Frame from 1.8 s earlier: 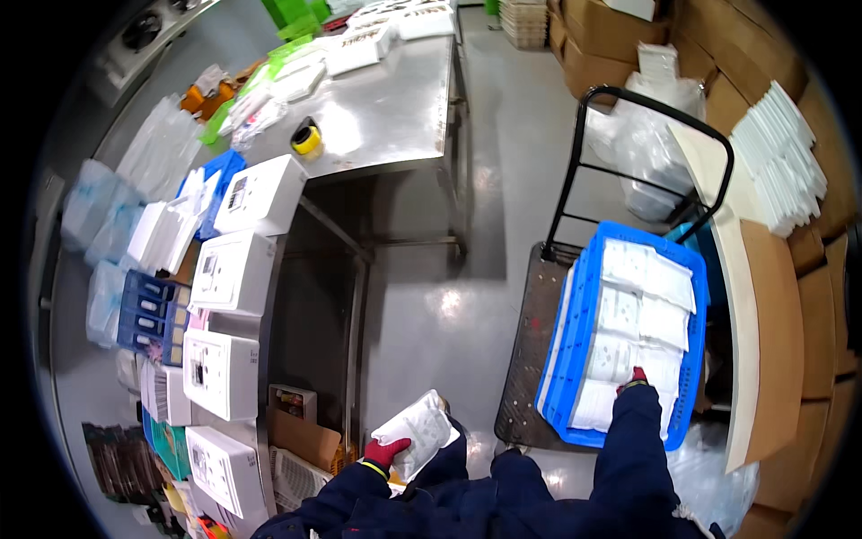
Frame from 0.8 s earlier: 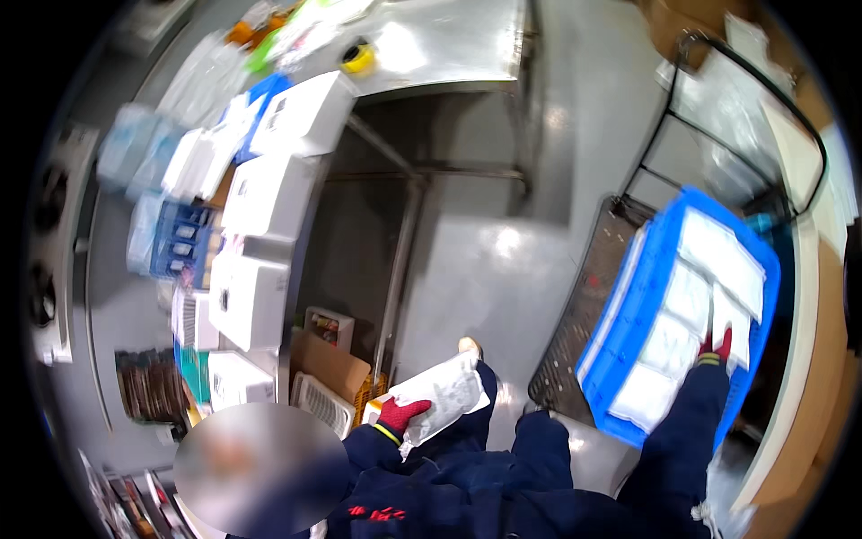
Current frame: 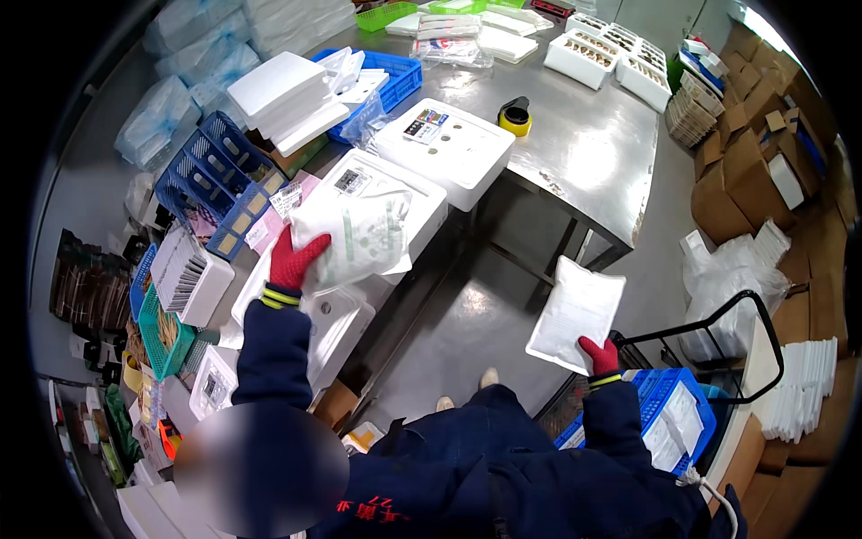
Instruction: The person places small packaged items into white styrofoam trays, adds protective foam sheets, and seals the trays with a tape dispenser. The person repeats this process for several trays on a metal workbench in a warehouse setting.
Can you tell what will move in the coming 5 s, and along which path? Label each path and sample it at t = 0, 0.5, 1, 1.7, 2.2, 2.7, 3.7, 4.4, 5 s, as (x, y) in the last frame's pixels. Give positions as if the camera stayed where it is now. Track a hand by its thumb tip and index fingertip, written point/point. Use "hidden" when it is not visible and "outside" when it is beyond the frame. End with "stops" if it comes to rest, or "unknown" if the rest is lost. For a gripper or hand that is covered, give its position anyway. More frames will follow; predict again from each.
white ice pack with green print: (353, 236) (375, 224) (386, 198) hidden hidden hidden (367, 208) stops
plain white ice pack: (575, 314) (467, 158) (445, 142) stops
white ice pack with green print: hidden hidden hidden (651, 433) (657, 420) (623, 379) (386, 359) (286, 312) (286, 312)
plain white ice pack: hidden hidden hidden hidden hidden (655, 440) (575, 318) (296, 383) (220, 418)
left hand: (325, 238)/(313, 216) (362, 200)/(349, 195) (412, 242)/(407, 212) (524, 261)/(531, 241) (597, 360)/(603, 350) (623, 381)/(621, 366) (388, 373)/(376, 353) (288, 415)/(282, 409) (240, 451)/(223, 449)
right hand: (582, 340)/(584, 327) (489, 165)/(492, 159) (504, 192)/(505, 175) (643, 424)/(644, 422) (660, 416)/(659, 420) (648, 423)/(648, 420) (595, 342)/(582, 328) (341, 386)/(327, 367) (272, 425)/(268, 412)

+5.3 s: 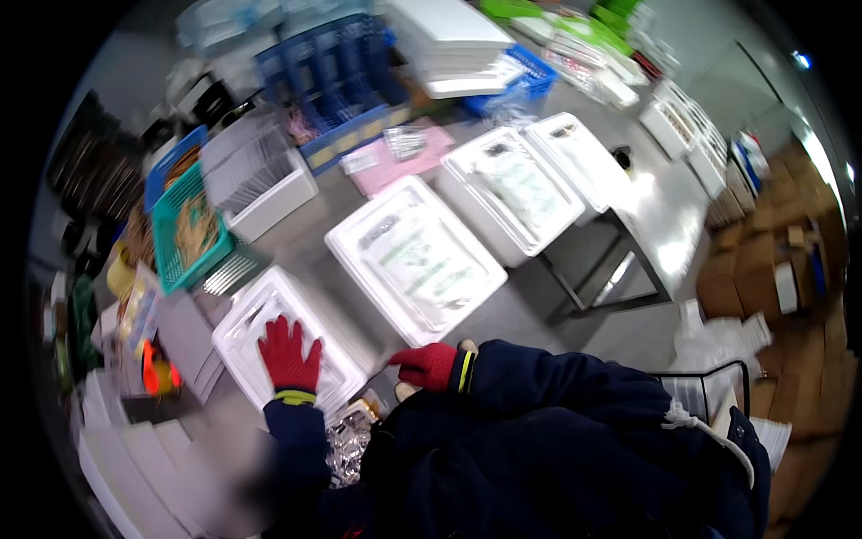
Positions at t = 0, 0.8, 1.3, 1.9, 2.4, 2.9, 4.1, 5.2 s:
white styrofoam box: (579, 162) (576, 171) (569, 174) (566, 180) (566, 180) (566, 180) (573, 185) (562, 194)
white styrofoam lid: (444, 20) (444, 20) (444, 20) (525, 21) (648, 110) (643, 109) (596, 167) (575, 182)
left hand: (315, 344)/(294, 322) (535, 200)/(528, 170) (518, 115)/(499, 85) (503, 30)/(506, 10) (552, 135)/(544, 115) (522, 127)/(504, 110) (562, 118)/(545, 122) (552, 114)/(539, 115)
right hand: (408, 375)/(397, 359) (576, 165)/(580, 144) (564, 167)/(569, 149) (596, 117)/(586, 101) (660, 147)/(659, 134) (665, 151)/(667, 141) (616, 190)/(616, 178) (608, 170)/(610, 163)

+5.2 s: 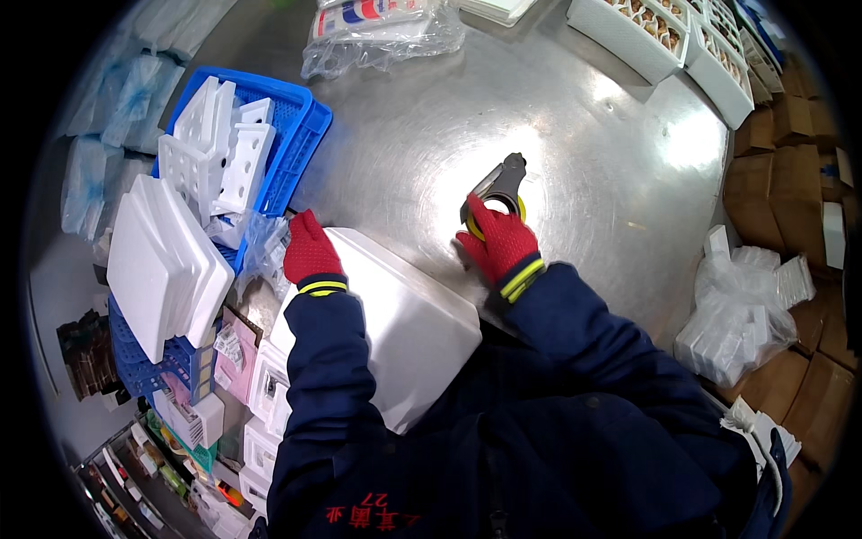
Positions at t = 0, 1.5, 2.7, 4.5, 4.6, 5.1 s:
white styrofoam lid: (384, 330) (385, 313) (373, 332) (378, 330) (380, 329) (373, 328)
tape dispenser with yellow roll: (496, 202) (385, 223) (396, 237) (528, 343) (531, 347) (519, 364)
left hand: (306, 216)/(300, 219) (303, 227)/(293, 222) (401, 276)/(366, 259) (387, 279)/(357, 268) (387, 279)/(357, 268) (421, 277)/(419, 258)
right hand: (459, 242)/(470, 208) (407, 190)/(389, 194) (400, 241)/(392, 200) (547, 317)/(531, 326) (548, 323)/(534, 331) (538, 354)/(522, 345)

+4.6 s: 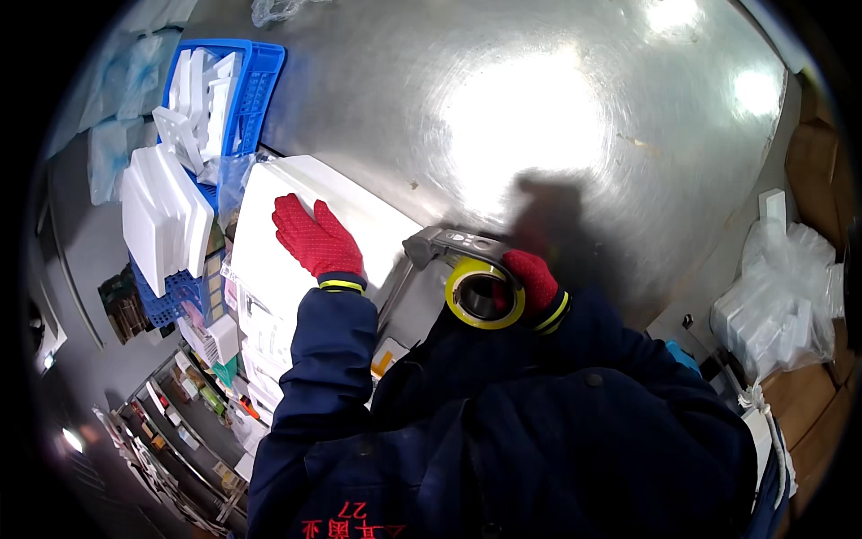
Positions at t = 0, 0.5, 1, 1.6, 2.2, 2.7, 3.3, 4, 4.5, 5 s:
white styrofoam box: (330, 249) (318, 254) (335, 253) (339, 171) (342, 171) (365, 171) (360, 177) (347, 173) stops
white styrofoam lid: (321, 253) (312, 255) (328, 260) (332, 174) (334, 170) (353, 171) (352, 180) (339, 175) stops
tape dispenser with yellow roll: (478, 283) (471, 300) (445, 313) (413, 88) (456, 129) (485, 256) (460, 260) (407, 102) (405, 99) (401, 93)
left hand: (320, 204)/(290, 196) (351, 199)/(349, 180) (244, 199)/(248, 200) (355, 110)/(314, 95) (376, 121)/(355, 98) (378, 120)/(371, 90) (308, 72)/(308, 60) (339, 82)/(317, 66) (365, 140)/(345, 113) (371, 146)/(358, 138)
right hand: (506, 256)/(490, 263) (493, 291)/(481, 278) (489, 302)/(455, 283) (426, 94)/(429, 44) (468, 131)/(473, 94) (511, 253)/(501, 245) (504, 264)/(480, 247) (421, 109)/(430, 65) (415, 107)/(429, 68) (425, 80)/(426, 63)

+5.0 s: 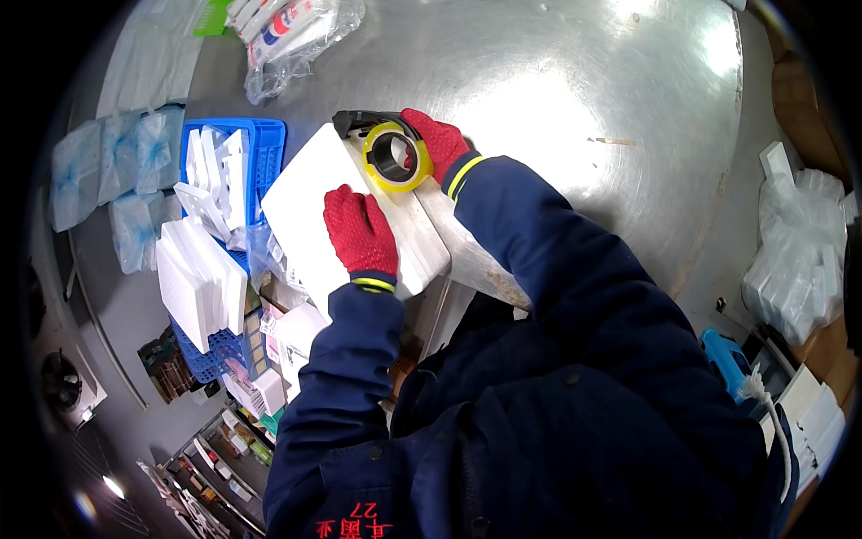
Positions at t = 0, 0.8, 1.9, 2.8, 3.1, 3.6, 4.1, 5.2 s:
white styrofoam box: (357, 229) (370, 233) (373, 229) (371, 202) (378, 204) (387, 201) (370, 207) (401, 191)
white styrofoam lid: (346, 229) (362, 234) (357, 236) (357, 202) (364, 205) (383, 199) (360, 210) (386, 194)
tape dispenser with yellow roll: (391, 150) (480, 293) (460, 325) (417, 124) (434, 145) (498, 311) (489, 291) hidden
left hand: (373, 202)/(360, 197) (373, 202)/(372, 176) (334, 116)/(336, 112) (369, 149)/(340, 134) (376, 130)/(362, 105) (389, 127)/(391, 103) (413, 132)/(411, 120) (364, 261)/(367, 246)
right hand: (407, 135)/(406, 118) (487, 299)/(494, 276) (483, 326)/(474, 312) (426, 129)/(429, 79) (454, 142)/(447, 118) (514, 309)/(506, 296) (488, 310)/(493, 288) (425, 81)/(414, 93)

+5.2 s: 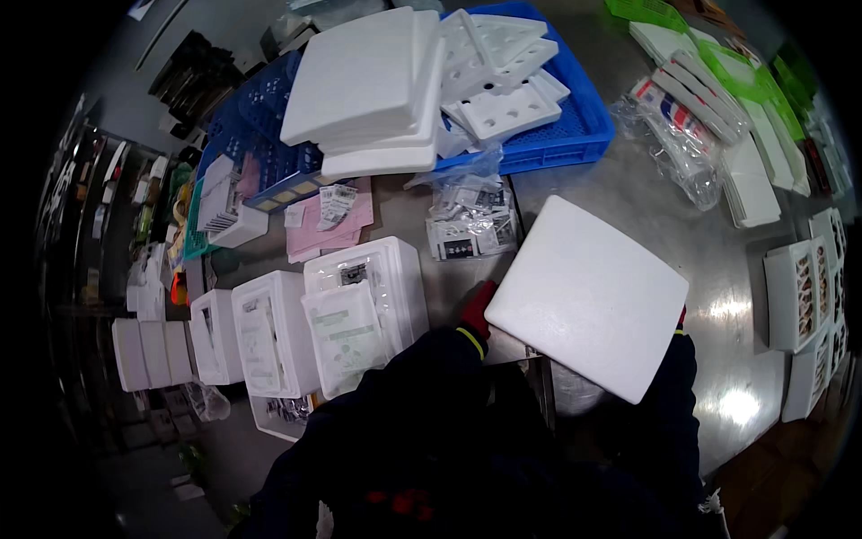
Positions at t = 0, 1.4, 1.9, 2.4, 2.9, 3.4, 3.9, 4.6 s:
white ice pack with green print: (346, 334) (346, 334) (346, 334) (346, 334) (346, 334) (346, 334) (346, 334) (367, 334)
white styrofoam box: (587, 303) (182, 381) (170, 378) (203, 355) (191, 349) stops
white styrofoam box: (366, 307) (366, 307) (366, 307) (366, 307) (366, 307) (366, 307) (395, 306) (395, 308)
white styrofoam lid: (587, 296) (175, 383) (161, 376) (198, 356) (182, 349) stops
left hand: (499, 291)/(508, 281) (189, 426)/(186, 409) (185, 405)/(183, 401) (217, 384)/(219, 371) (229, 386)/(236, 378) (262, 406)/(270, 399) (334, 326)/(324, 297) (372, 317)/(354, 286)

